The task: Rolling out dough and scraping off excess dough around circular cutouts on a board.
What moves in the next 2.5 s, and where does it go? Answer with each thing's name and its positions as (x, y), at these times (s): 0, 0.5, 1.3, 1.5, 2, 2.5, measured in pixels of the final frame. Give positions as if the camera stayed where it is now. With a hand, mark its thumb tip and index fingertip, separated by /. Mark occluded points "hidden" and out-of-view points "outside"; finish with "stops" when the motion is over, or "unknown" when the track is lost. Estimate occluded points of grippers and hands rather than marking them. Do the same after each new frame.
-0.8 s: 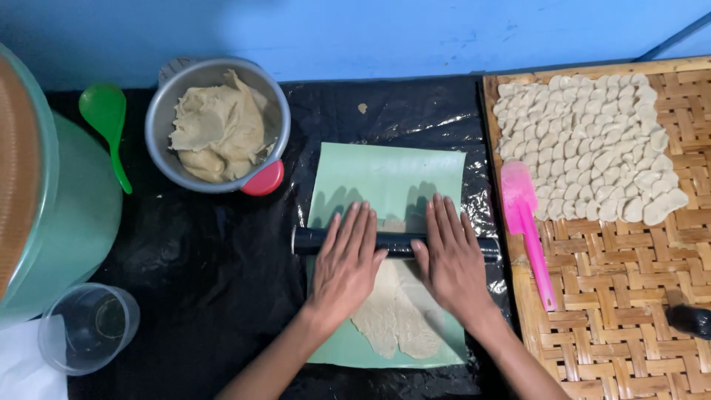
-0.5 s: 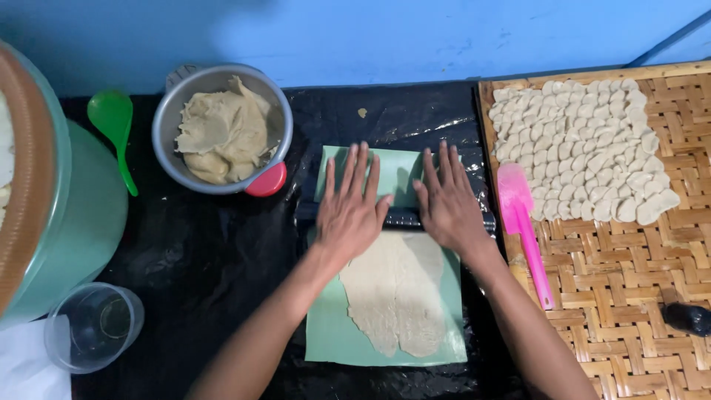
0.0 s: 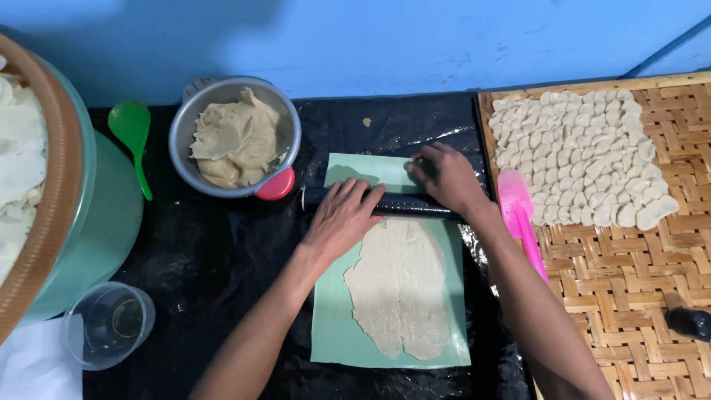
black rolling pin: (398, 203) (402, 206) (401, 224) (401, 220) (402, 252) (403, 261)
light green plastic mat: (391, 260) (396, 241) stops
flattened dough sheet: (399, 283) (403, 263) stops
left hand: (382, 221)/(380, 186) (388, 226)/(383, 195) (390, 220)/(370, 185) (386, 207)/(364, 170) (388, 272)/(368, 235) (381, 237)/(360, 198)
right hand: (414, 164)/(419, 156) (418, 155)/(424, 125) (424, 196)/(442, 159) (423, 190)/(444, 155) (432, 258)/(443, 222) (430, 232)/(449, 196)

